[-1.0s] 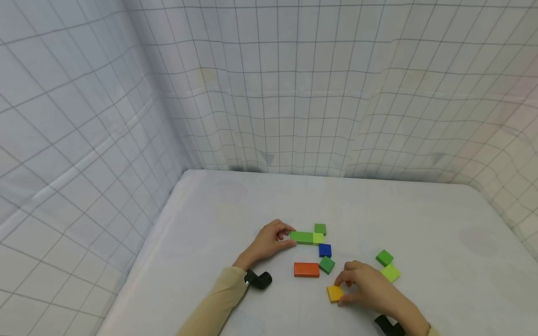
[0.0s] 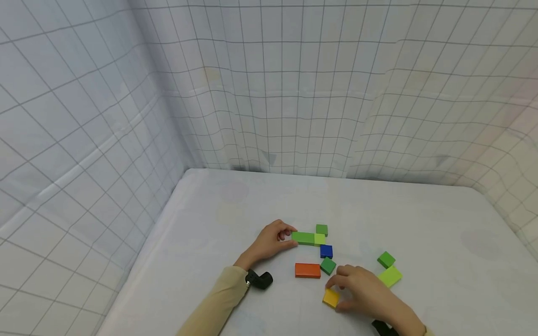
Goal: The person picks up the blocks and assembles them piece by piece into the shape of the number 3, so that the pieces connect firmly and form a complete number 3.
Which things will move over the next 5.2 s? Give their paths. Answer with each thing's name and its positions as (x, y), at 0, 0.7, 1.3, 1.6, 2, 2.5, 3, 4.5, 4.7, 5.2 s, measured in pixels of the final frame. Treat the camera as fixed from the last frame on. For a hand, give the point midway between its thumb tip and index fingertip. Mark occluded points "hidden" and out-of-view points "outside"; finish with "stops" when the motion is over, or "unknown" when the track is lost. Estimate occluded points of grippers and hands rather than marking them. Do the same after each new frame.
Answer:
yellow square block: (332, 298) (314, 304) (293, 296) (290, 294) (286, 288) (284, 286) (283, 278) (285, 269) stops
right hand: (321, 301) (308, 305) (288, 298) (285, 295) (281, 291) (279, 288) (277, 280) (280, 272) stops

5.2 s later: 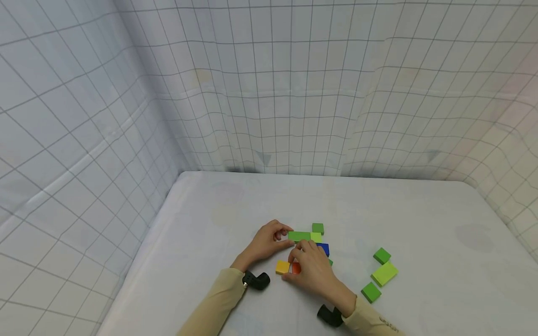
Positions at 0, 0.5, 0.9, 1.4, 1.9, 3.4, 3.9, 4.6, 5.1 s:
right hand: (278, 271) (278, 271) (278, 270) (279, 270) (280, 270) (278, 271) (278, 271) (279, 271) (296, 258)

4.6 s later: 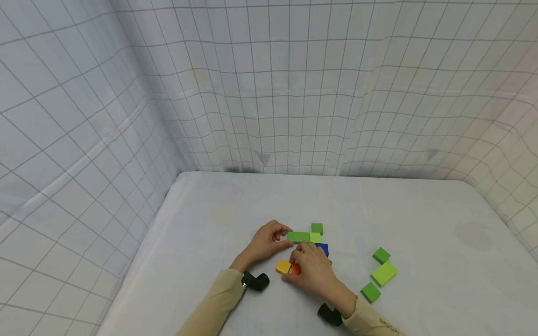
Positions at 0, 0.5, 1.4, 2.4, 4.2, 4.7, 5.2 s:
green square block: (382, 255) (382, 255) (382, 255) (382, 255) (343, 225) (321, 213) (317, 215)
right hand: (278, 272) (295, 258) (370, 243) (367, 247) (337, 228) (315, 215) (311, 215)

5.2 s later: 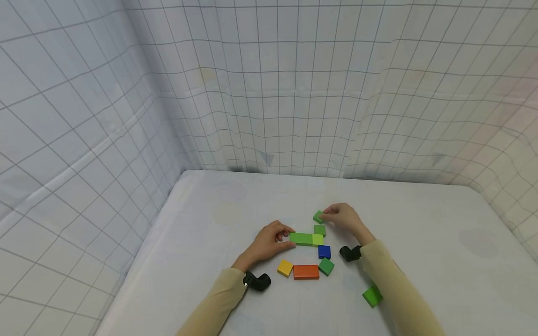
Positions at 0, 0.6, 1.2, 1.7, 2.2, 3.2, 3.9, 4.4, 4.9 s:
lime green rectangular block: (383, 277) (383, 277) (383, 277) (383, 277) (383, 277) (383, 277) (383, 272) (384, 272) (368, 248)
right hand: (314, 216) (313, 218) (313, 219) (314, 220) (314, 218) (345, 230) (368, 266) (375, 271) (359, 252)

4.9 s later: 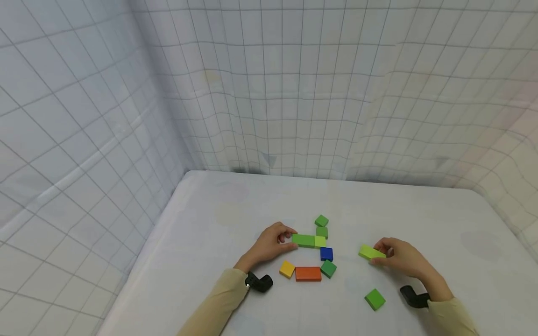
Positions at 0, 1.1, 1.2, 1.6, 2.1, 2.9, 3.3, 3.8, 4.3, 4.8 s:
lime green rectangular block: (372, 254) (347, 214) (342, 210) (338, 207) (326, 201) (312, 205) (309, 210) stops
right hand: (363, 257) (341, 218) (337, 215) (333, 210) (322, 205) (309, 204) (306, 208) (306, 210) (307, 209) (320, 217)

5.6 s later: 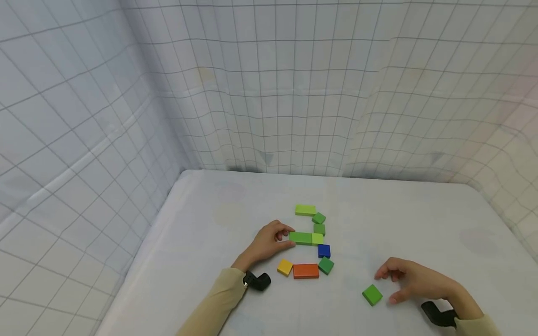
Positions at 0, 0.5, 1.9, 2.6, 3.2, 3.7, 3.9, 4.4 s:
green square block: (372, 295) (372, 295) (333, 217) (311, 193) (286, 201) (286, 203) (286, 205) (287, 208)
right hand: (375, 286) (370, 294) (324, 219) (304, 197) (279, 202) (277, 204) stops

